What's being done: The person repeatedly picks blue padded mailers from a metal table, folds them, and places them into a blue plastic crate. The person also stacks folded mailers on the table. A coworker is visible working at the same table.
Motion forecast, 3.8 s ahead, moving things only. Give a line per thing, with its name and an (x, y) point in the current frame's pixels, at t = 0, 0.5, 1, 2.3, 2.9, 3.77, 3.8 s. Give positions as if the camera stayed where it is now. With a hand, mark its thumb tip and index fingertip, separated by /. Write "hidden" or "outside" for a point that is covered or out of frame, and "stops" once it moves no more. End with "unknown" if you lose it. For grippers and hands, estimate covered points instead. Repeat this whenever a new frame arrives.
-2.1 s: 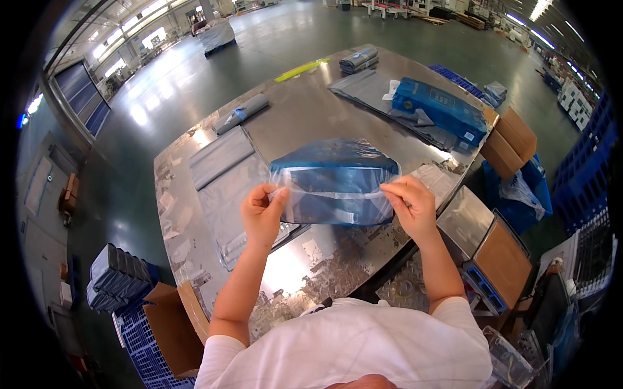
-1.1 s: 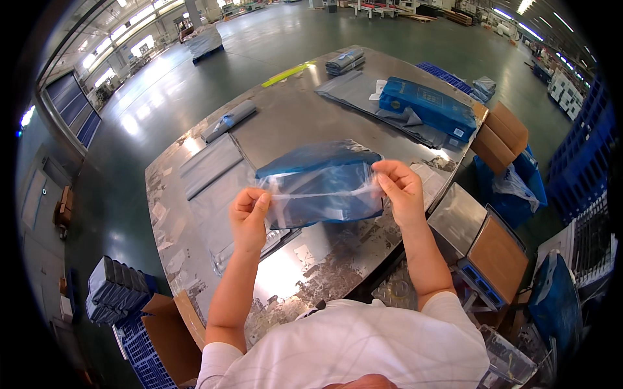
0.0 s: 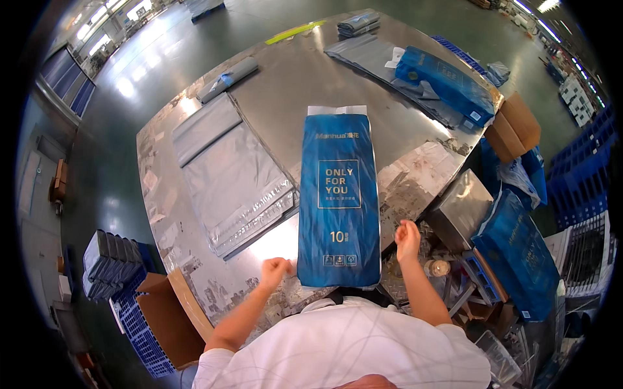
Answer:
blue tissue pack: (339, 199) (341, 199) (291, 196) (279, 254) (283, 259) hidden hidden
gray plastic mailer bag: (237, 187) (237, 187) (237, 187) (211, 179) (221, 183) (232, 189) (231, 184)
left hand: (290, 261)/(292, 270) (307, 211)/(313, 207) (270, 249)/(252, 222) (213, 218)/(213, 217) (223, 232)/(223, 233) (257, 281)/(254, 282) (259, 280)/(255, 282)
right hand: (409, 222)/(402, 222) (382, 195)/(366, 197) (339, 206)/(331, 195) (271, 171)/(272, 169) (292, 185)/(290, 184) (327, 235)/(329, 232) (328, 236)/(332, 234)

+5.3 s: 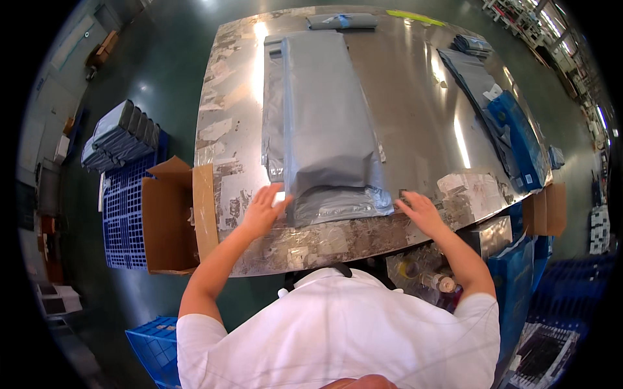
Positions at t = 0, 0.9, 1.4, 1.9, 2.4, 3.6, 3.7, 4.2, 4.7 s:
gray plastic mailer bag: (329, 126) (324, 100) (321, 106) (307, 92) (227, 95) stops
blue tissue pack: (510, 292) (510, 292) (510, 292) (510, 292) (510, 292) (491, 175) (471, 144) (415, 116) (418, 117)
left hand: (277, 211)/(287, 202) (269, 154)/(271, 170) (277, 147)/(275, 145) (267, 111)/(266, 102) (202, 111)/(199, 104) (346, 184)/(351, 181) (356, 172)/(361, 168) (381, 135)/(382, 138) (384, 139)/(388, 145)
right hand: (413, 216)/(403, 208) (382, 143)/(383, 155) (373, 130)/(376, 130) (346, 108)/(347, 104) (263, 150)/(263, 131) (452, 110)/(449, 110) (465, 85)/(463, 81) (454, 157)/(448, 160) (453, 164)/(440, 160)

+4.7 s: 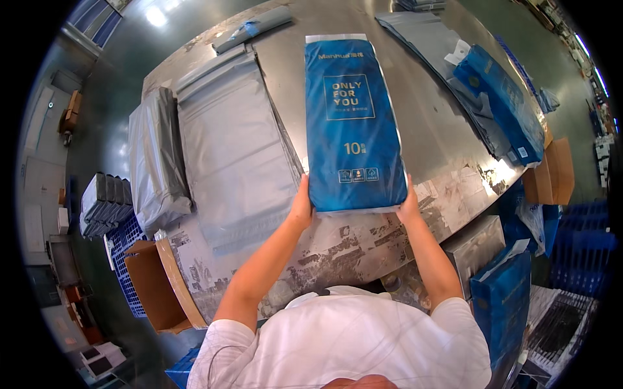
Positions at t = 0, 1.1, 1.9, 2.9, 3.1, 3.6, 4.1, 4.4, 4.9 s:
blue tissue pack: (352, 126) outside (360, 261) (184, 302) (213, 289) (212, 306) (172, 326) (212, 324) hidden
gray plastic mailer bag: (238, 160) (238, 160) (238, 160) (238, 160) (238, 160) (226, 141) (235, 183) (243, 166) (256, 226)
left hand: (306, 176)/(319, 175) (264, 197)/(271, 206) (306, 172)/(324, 170) (214, 228)/(214, 219) (218, 219)/(218, 216) (210, 208)/(211, 204) (209, 236)/(205, 233) (225, 243)/(224, 244) (251, 325)/(251, 321)
right hand: (409, 176)/(393, 172) (437, 205)/(430, 207) (413, 165)/(392, 163) (309, 309)/(313, 268) (315, 326)/(314, 287) (292, 200)/(290, 193) (287, 214)/(292, 212) (309, 230)/(312, 228) (331, 323)/(333, 316)

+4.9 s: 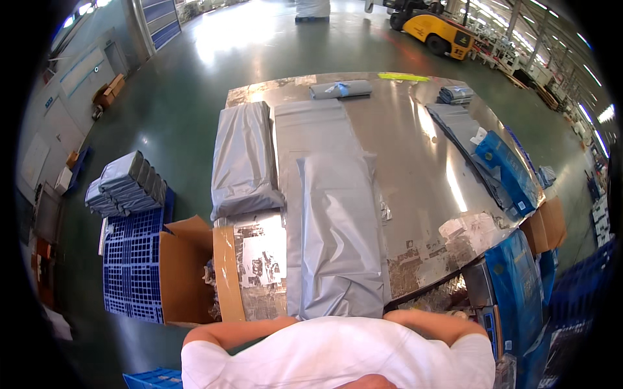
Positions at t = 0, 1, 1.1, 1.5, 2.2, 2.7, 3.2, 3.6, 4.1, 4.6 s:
gray plastic mailer bag: (339, 233) (344, 189) (343, 188) (342, 196) (338, 163) (332, 171) (288, 147) (234, 153) (231, 148) (231, 148)
blue tissue pack: (515, 289) (515, 289) (515, 289) (515, 289) (515, 289) (515, 289) (515, 289) (515, 289) (515, 289) (483, 217)
gray plastic mailer bag: (313, 131) (313, 131) (313, 131) (313, 131) (313, 131) (313, 131) (313, 131) (313, 131) (339, 233) (329, 228)
left hand: (301, 332)/(298, 330) (309, 276)/(311, 281) (306, 277)/(309, 281) (285, 276)/(288, 264) (285, 212)/(288, 222) (299, 209)/(297, 212) (247, 167)/(246, 167) (197, 180)/(197, 177) (292, 191)/(292, 186) (316, 161)/(314, 151)
right hand: (382, 333)/(382, 330) (310, 269)/(311, 266) (331, 262)/(329, 262) (431, 289)/(425, 282) (394, 202)/(394, 209) (373, 204)/(371, 205) (328, 172)/(324, 171) (270, 167)/(270, 163) (400, 243)/(397, 239) (502, 233)/(507, 228)

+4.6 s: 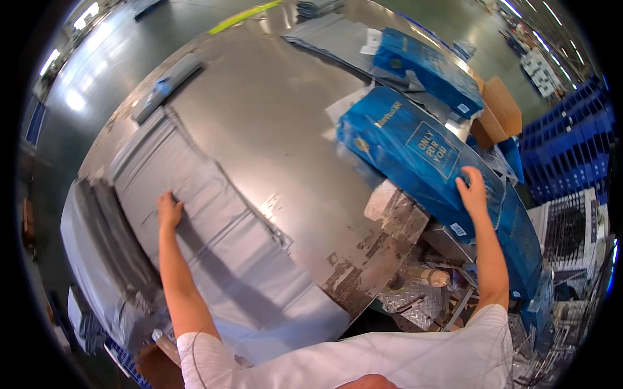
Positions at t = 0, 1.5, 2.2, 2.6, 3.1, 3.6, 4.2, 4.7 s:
blue tissue pack: (421, 156) (358, 179) hidden hidden (311, 337) (267, 350) (292, 372) (294, 371)
gray plastic mailer bag: (238, 267) (184, 231) (184, 231) (184, 231) (184, 231) (184, 231) (180, 231) (193, 226)
left hand: (177, 204)/(168, 193) (280, 217)/(292, 206) (208, 301)/(227, 249) (211, 295)/(213, 285) (279, 255)/(283, 235) outside/(280, 363) (227, 310)/(223, 304) (220, 308)/(219, 304)
right hand: (459, 181)/(464, 170) (384, 172)/(361, 175) (418, 260)/(435, 248) (423, 258)/(416, 261) (370, 206)/(344, 205) (337, 296)/(318, 273) (351, 341)/(340, 314) (338, 311)/(339, 316)

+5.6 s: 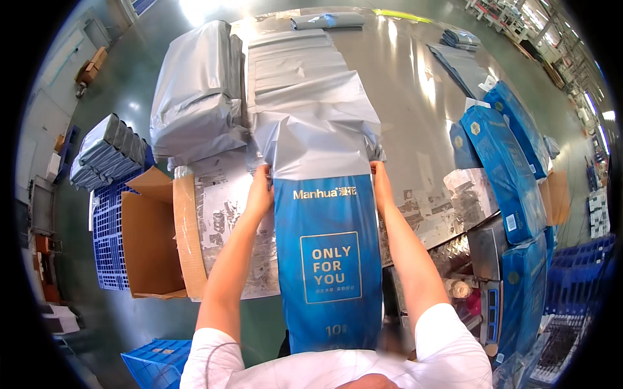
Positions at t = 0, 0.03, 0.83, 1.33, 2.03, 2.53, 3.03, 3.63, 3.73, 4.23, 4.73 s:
blue tissue pack: (328, 255) (328, 254) (333, 288) (325, 265) hidden hidden hidden hidden hidden hidden hidden
gray plastic mailer bag: (313, 122) (314, 119) (321, 174) (318, 160) (325, 156) (322, 117) (322, 121) (325, 120) (325, 120) (328, 133) (323, 143)
left hand: (272, 182)/(274, 179) (272, 181)/(273, 180) (279, 286)/(278, 284) (276, 265)/(276, 264) (280, 247)/(280, 246) (295, 244)/(289, 253) (293, 236)/(296, 242) (262, 231)/(271, 217) (277, 219)/(291, 210) (256, 229)/(257, 237) (277, 204)/(276, 206)
right hand: (374, 167)/(370, 165) (371, 167)/(366, 167) (373, 250)/(373, 245) (370, 245)/(370, 245) (387, 232)/(387, 228) (397, 242)/(404, 243) (304, 240)/(306, 233) (438, 243)/(432, 233) (419, 206)/(406, 194) (414, 191)/(417, 200) (386, 184)/(384, 184)

